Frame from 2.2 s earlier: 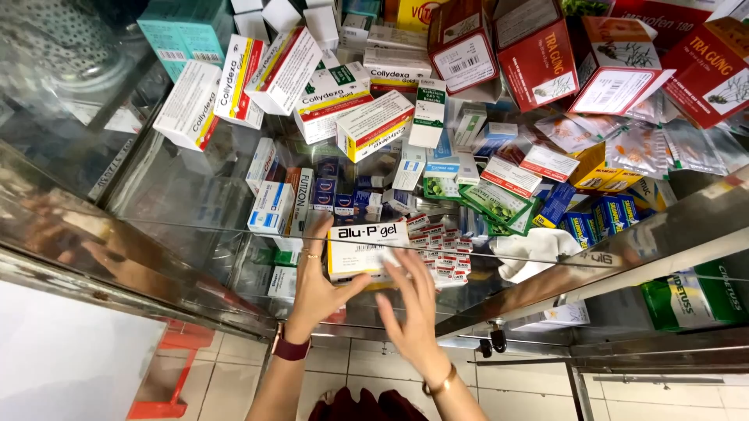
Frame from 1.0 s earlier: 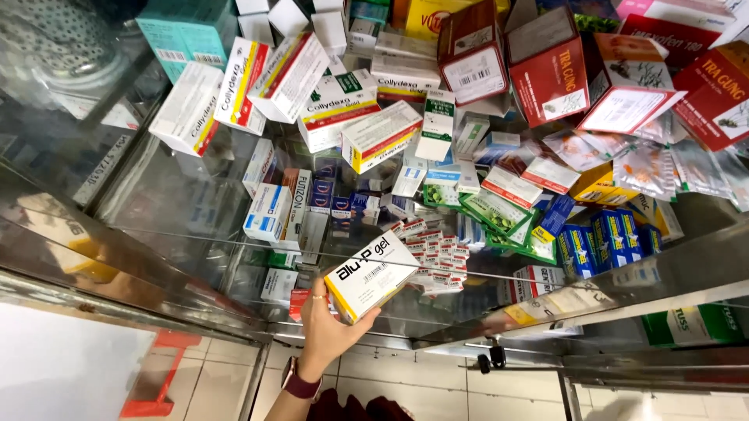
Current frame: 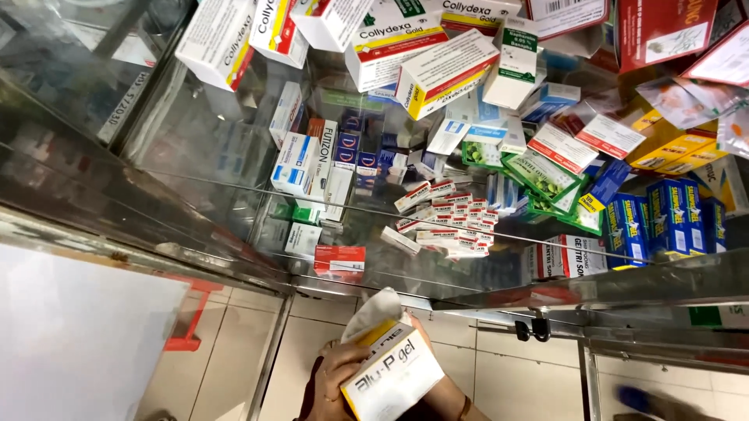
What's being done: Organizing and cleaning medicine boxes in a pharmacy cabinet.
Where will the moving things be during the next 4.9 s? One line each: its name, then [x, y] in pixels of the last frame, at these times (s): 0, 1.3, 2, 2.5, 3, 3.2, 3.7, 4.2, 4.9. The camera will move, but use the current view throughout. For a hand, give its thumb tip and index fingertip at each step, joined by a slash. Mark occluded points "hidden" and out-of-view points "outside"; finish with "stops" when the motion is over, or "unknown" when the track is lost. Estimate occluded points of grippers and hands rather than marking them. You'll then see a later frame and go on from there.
white and yellow Alu-P gel box: [392, 374] [377, 298] [417, 303] [408, 305] [388, 298] [370, 265] [370, 250] [362, 264] [362, 264]
white cleaning cloth: [374, 316] [395, 329] [400, 341] [397, 343] [390, 341] [400, 330] [398, 327] [423, 225] [426, 234]
small red medicine box with white label: [339, 261] [339, 261] [347, 253] [334, 239] [328, 259] stops
left hand: [372, 393]/[353, 366] [375, 316]/[346, 288] [349, 274]/[337, 236] [344, 260]/[316, 243] [390, 300]/[362, 263] [382, 283]/[355, 243] [386, 273]/[362, 232] [382, 296]/[376, 284] [316, 185]/[277, 151]
right hand: [403, 311]/[366, 317] [413, 301]/[391, 298] [441, 307]/[410, 303] [433, 309]/[406, 305] [413, 308]/[396, 306] [406, 316]/[397, 314] [403, 353]/[397, 326] [373, 275]/[400, 225] [385, 249]/[408, 216]

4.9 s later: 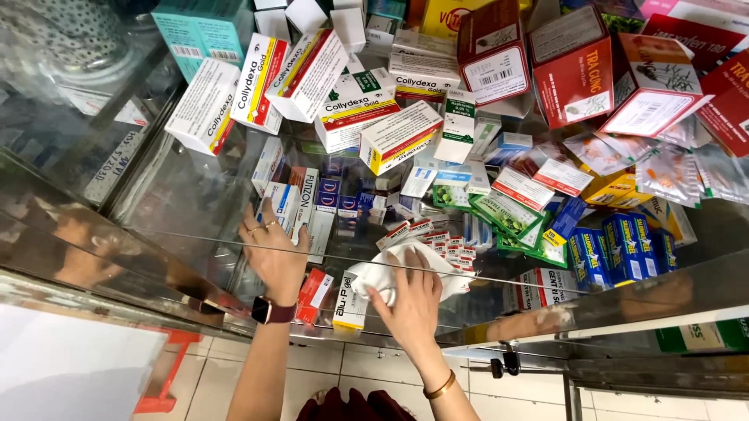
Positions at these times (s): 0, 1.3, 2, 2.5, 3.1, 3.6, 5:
white cleaning cloth: [404, 272] [407, 269] [400, 271] [377, 296] [386, 282] [387, 276] [383, 283]
small white box with light blue stripes: [279, 208] [333, 220] [304, 216] [312, 224] stops
red and orange Tra Gung tea box: hidden hidden outside outside [743, 90] outside [539, 319]
left hand: [302, 230]/[265, 200] [321, 347]/[308, 341] [320, 247]/[301, 220] [388, 322]/[373, 284] [402, 304]/[385, 272] [398, 299]/[381, 270] [530, 343]/[531, 313]

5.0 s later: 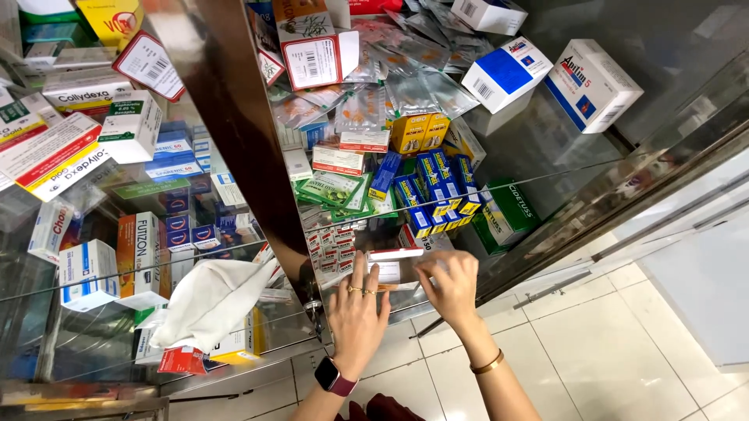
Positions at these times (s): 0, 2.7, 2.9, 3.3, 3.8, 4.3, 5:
white cleaning cloth: [213, 302] hidden hidden [351, 343] [379, 381] [402, 375] [389, 303]
red and orange Tra Gung tea box: [393, 269] [378, 242] stops
silver foil tea sachet: hidden [415, 301] [382, 335] [399, 341] [390, 362] [396, 262] [378, 225]
right hand: [418, 270]/[422, 263] [437, 301]/[428, 300] [404, 347]/[406, 350] [406, 349]/[410, 359] [400, 363]/[402, 373] [415, 274]/[412, 267] [388, 236]/[386, 221]

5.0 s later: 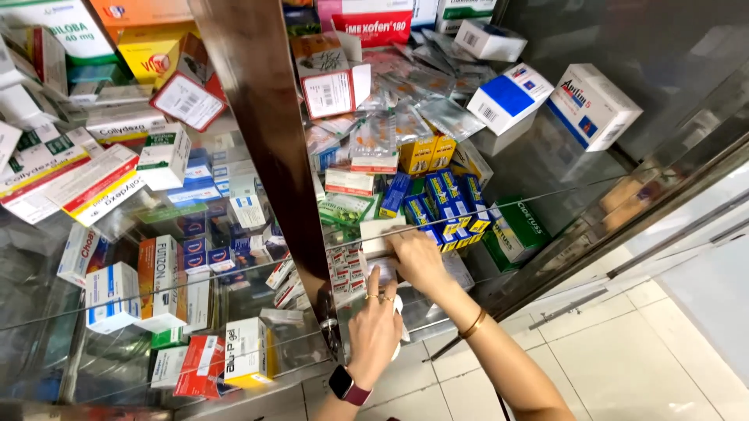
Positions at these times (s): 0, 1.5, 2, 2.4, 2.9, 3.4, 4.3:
white cleaning cloth: [397, 324] hidden hidden hidden [397, 379] [405, 385] [406, 388]
silver foil tea sachet: [452, 119] [458, 139] [470, 218] [416, 333] [423, 353] [419, 366] [377, 260]
right hand: [394, 258]/[392, 244] [437, 202]/[459, 144] [495, 240]/[491, 234] [441, 319]/[440, 300] [425, 355]/[433, 353] [412, 360]/[414, 353] [383, 258]/[382, 256]

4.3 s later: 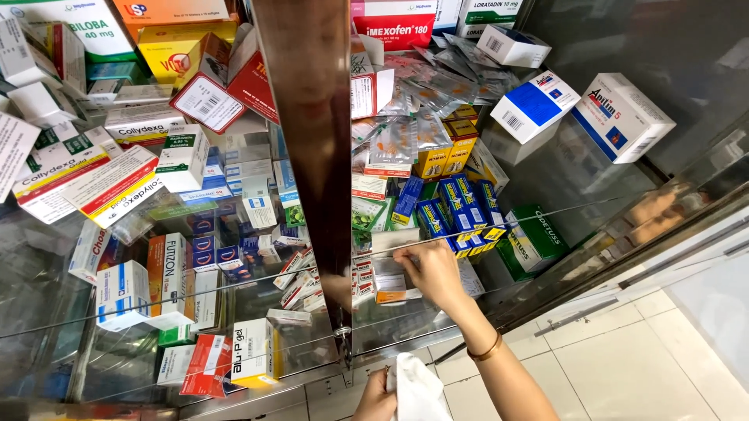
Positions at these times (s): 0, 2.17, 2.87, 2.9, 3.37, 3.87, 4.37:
white cleaning cloth: [418, 389] [408, 390] [405, 381] [405, 382] [406, 362] [397, 367] [392, 375]
silver foil tea sachet: hidden [434, 360] [428, 360] [428, 360] [420, 342] [422, 365] [406, 286]
left hand: [411, 384]/[412, 371] outside/[426, 405] [408, 372]/[411, 366] [406, 372]/[410, 367] [409, 359]/[412, 350] [398, 355]/[403, 360] [379, 352]/[393, 369]
right hand: [400, 259]/[400, 257] [450, 376]/[440, 373] [430, 349]/[438, 356] [433, 346]/[440, 352] [428, 349]/[433, 352] [423, 366]/[432, 363] [435, 280]/[434, 275]

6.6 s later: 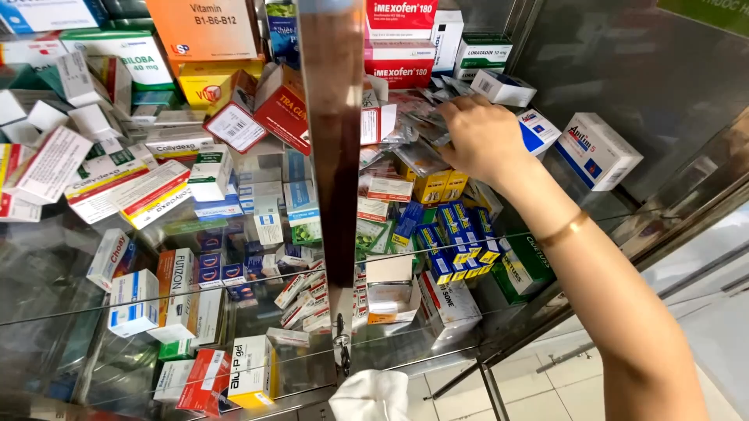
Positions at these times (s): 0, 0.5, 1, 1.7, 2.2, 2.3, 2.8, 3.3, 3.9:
white cleaning cloth: hidden hidden [401, 410] [383, 410] [396, 416] [391, 415] outside outside outside
silver foil tea sachet: [442, 115] [456, 97] [422, 359] [423, 381] [407, 374] [401, 372] [390, 395] [391, 312] [379, 287]
right hand: [446, 146]/[443, 111] [494, 95]/[482, 81] [451, 353]/[450, 340] [438, 376]/[433, 365] [409, 418]/[413, 407] [406, 412]/[415, 399] [408, 388]/[411, 377] [414, 316]/[412, 308] [395, 284]/[386, 279]

